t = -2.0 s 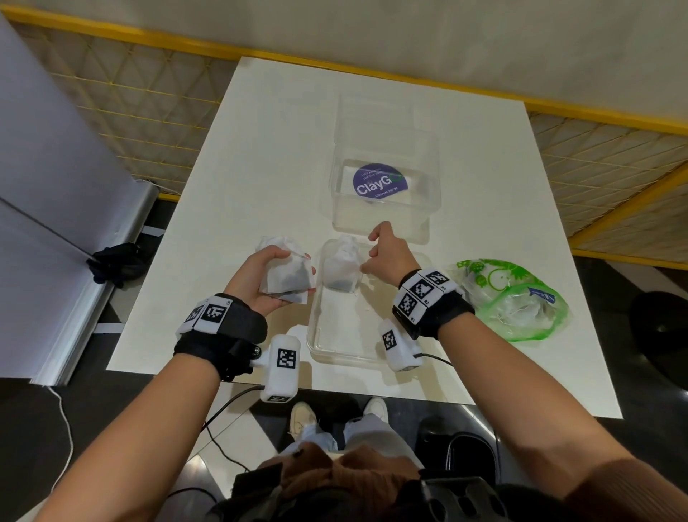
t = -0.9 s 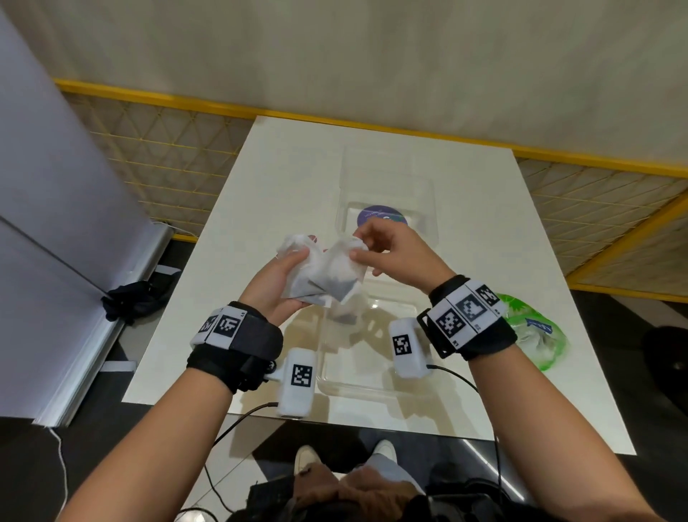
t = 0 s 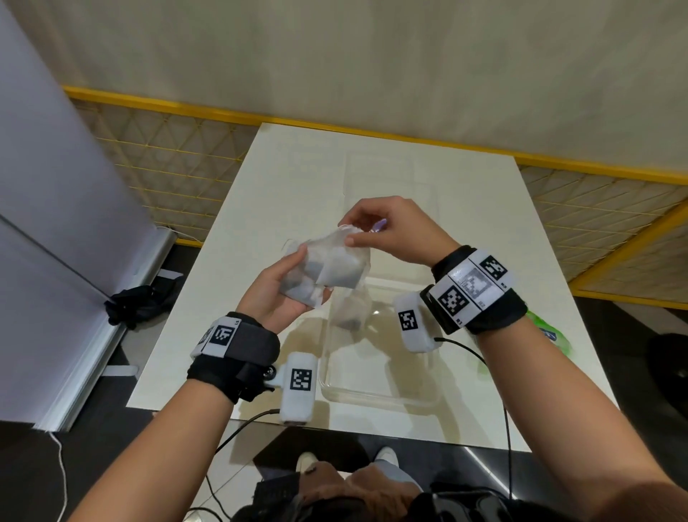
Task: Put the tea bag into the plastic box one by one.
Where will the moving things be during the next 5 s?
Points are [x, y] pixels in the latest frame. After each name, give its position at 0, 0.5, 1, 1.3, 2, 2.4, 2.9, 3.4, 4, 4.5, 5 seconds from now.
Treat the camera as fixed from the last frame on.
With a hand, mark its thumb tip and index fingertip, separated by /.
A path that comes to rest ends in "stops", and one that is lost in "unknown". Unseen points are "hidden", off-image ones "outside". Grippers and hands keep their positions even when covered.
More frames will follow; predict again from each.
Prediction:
white tea bag: [342, 262] [340, 235] [344, 244] [341, 240] [339, 252] [337, 286] [342, 291] [358, 338] [350, 328] stops
white tea bag: [300, 280] [307, 257] [312, 265] [301, 253] [290, 257] [290, 289] [293, 285] [287, 309] [294, 313] [313, 308] [319, 302]
left hand: [308, 245]/[321, 244] [327, 243]/[318, 218] [337, 246]/[340, 232] [337, 240]/[332, 219] [323, 267]/[321, 238] [329, 301]/[325, 270] [328, 305]/[320, 275] [308, 305]/[308, 294] [300, 302]/[310, 299] [321, 302]/[325, 299] [325, 300]/[318, 295]
right hand: [346, 237]/[340, 229] [361, 220]/[345, 214] [364, 233]/[360, 222] [349, 226]/[361, 221] [355, 248]/[343, 227] [350, 278]/[327, 256] [348, 294]/[334, 269] [367, 317]/[356, 316] [382, 341]/[349, 321] [349, 311]/[332, 269] [335, 298]/[331, 289]

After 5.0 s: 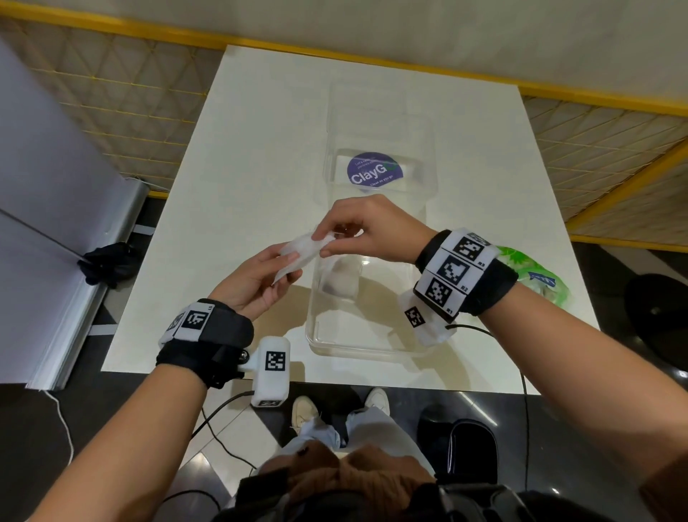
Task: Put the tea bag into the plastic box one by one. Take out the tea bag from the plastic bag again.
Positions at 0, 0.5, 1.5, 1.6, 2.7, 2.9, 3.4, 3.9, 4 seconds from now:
white tea bag: [301, 254] [339, 277] stops
green and clear plastic bag: [533, 278] [533, 278] [533, 278] [533, 278] [533, 278] [533, 278] [656, 271] [610, 267] [613, 264]
bunch of white tea bags: hidden hidden hidden hidden hidden hidden [545, 267] [529, 273] [526, 274]
left hand: [307, 251]/[301, 246] [298, 261]/[297, 260] [337, 290]/[310, 267] [336, 289]/[311, 266] [350, 235]/[336, 198] [463, 252]/[470, 232] [509, 282]/[525, 259] [524, 294]/[537, 256] [524, 286]/[524, 244]
right hand: [320, 250]/[315, 239] [343, 261]/[342, 258] [350, 299]/[365, 264] [357, 302]/[371, 268] [408, 243]/[405, 225] [509, 221]/[509, 202] [533, 290]/[522, 271] [520, 284]/[511, 278] [523, 279]/[514, 275]

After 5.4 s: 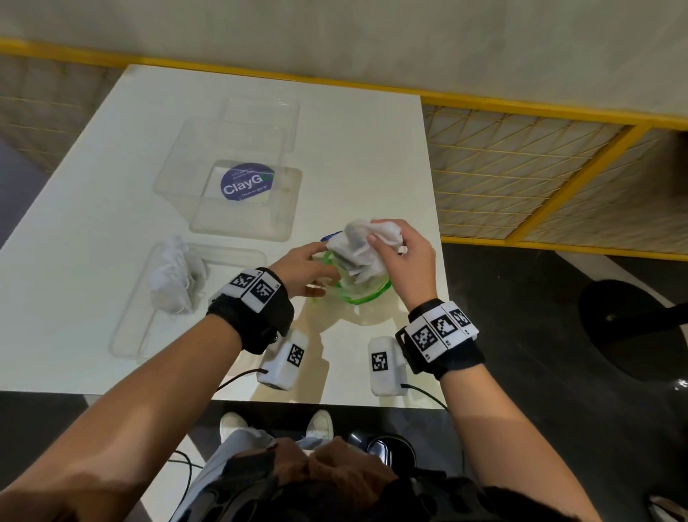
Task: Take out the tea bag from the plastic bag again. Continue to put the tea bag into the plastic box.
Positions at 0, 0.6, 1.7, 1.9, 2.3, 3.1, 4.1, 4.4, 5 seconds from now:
bunch of white tea bags: [362, 246] [359, 221] [363, 218] [325, 229] [198, 265] outside [24, 287] [17, 293] [24, 278]
white tea bag: hidden hidden hidden hidden hidden [77, 187] [85, 275] [86, 278] [97, 263]
left hand: [336, 278]/[342, 251] [324, 273]/[328, 245] [303, 265]/[326, 256] [230, 173]/[252, 177] [194, 243]/[257, 238] [44, 274]/[53, 241] [65, 279]/[77, 276] [58, 269]/[74, 272] [50, 259]/[70, 255]
right hand: [369, 236]/[368, 226] [367, 217]/[368, 203] [373, 214]/[376, 199] [332, 220]/[328, 200] [203, 245]/[200, 223] [98, 186]/[95, 192] [80, 256]/[87, 263] [85, 250]/[80, 250] [93, 241]/[91, 245]

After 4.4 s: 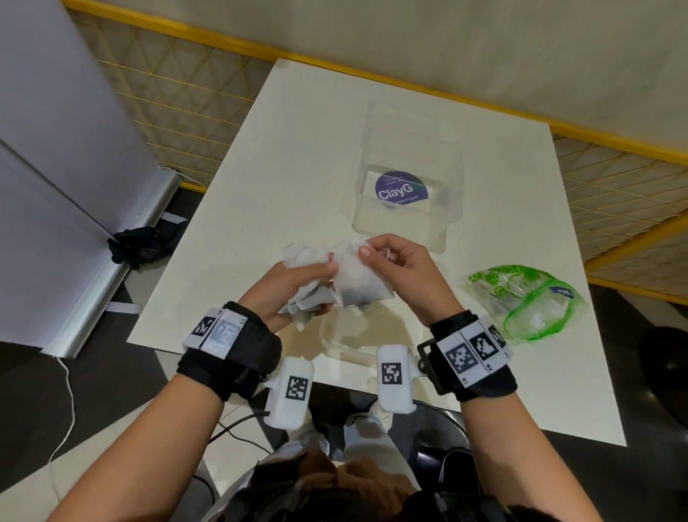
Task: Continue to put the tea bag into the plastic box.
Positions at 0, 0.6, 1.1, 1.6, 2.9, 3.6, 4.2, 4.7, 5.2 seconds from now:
bunch of white tea bags: [306, 280] [314, 268] [302, 270] [314, 266] [340, 267] [327, 267] [323, 271] [322, 257] [313, 257]
white tea bag: [359, 274] [364, 261] [347, 263] [375, 258] hidden hidden hidden [342, 237] [345, 237]
left hand: [343, 264]/[341, 266] [334, 253]/[346, 251] [336, 244]/[337, 261] [331, 246]/[344, 248] [342, 244]/[361, 253] [308, 204]/[365, 240] [316, 221]/[364, 233] [312, 235]/[335, 219] [330, 233]/[336, 215]
right hand: [362, 248]/[358, 248] [365, 241]/[359, 243] [348, 249]/[352, 250] [388, 249]/[370, 249] [347, 260]/[342, 245] [331, 258]/[327, 231] [335, 242]/[323, 235] [355, 230]/[339, 213] [356, 215]/[360, 212]

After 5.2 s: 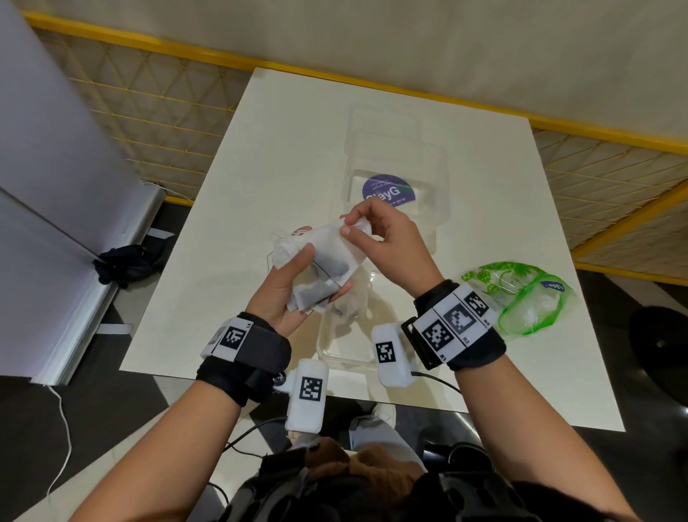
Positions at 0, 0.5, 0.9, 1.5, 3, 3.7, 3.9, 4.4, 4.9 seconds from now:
bunch of white tea bags: [304, 274] [292, 281] [302, 277] [295, 277] [274, 294] [280, 299] [285, 294] [294, 266] [289, 258]
white tea bag: [335, 252] [333, 259] [334, 244] [332, 258] [347, 321] [344, 303] stops
left hand: [319, 250]/[324, 230] [301, 241]/[318, 240] [323, 245]/[334, 233] [318, 250]/[323, 235] [298, 282]/[301, 271] [288, 276]/[296, 275] [292, 272]/[302, 270] [307, 239]/[330, 240] [316, 237]/[325, 245]
right hand: [344, 227]/[348, 225] [341, 238]/[329, 232] [339, 226]/[336, 218] [339, 240]/[333, 232] [359, 312]/[341, 310] [360, 315]/[339, 286] [356, 312]/[339, 276] [311, 258]/[312, 230] [317, 269]/[321, 250]

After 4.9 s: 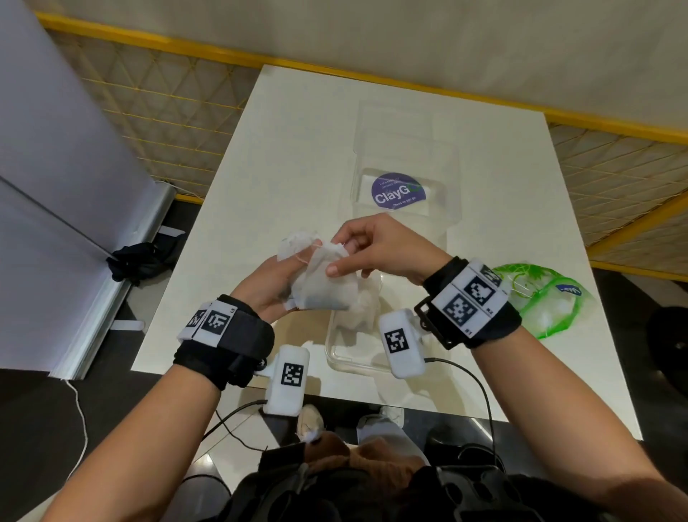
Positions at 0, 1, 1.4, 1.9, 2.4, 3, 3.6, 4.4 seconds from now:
bunch of white tea bags: [298, 262] [293, 277] [299, 278] [319, 271] [306, 281] [284, 307] [298, 295] [322, 284]
white tea bag: [325, 280] [336, 271] [357, 254] [355, 235] [347, 252] [353, 341] [352, 321] [357, 327]
left hand: [325, 240]/[334, 248] [309, 244]/[327, 242] [310, 254]/[306, 216] [343, 242]/[329, 216] [331, 275]/[329, 231] [292, 290]/[293, 260] [307, 284]/[317, 277] [313, 265]/[336, 256]
right hand: [326, 273]/[330, 254] [339, 243]/[329, 239] [350, 222]/[334, 210] [355, 208]/[354, 201] [364, 252]/[349, 230] [368, 326]/[355, 325] [378, 331]/[343, 301] [341, 258]/[340, 253]

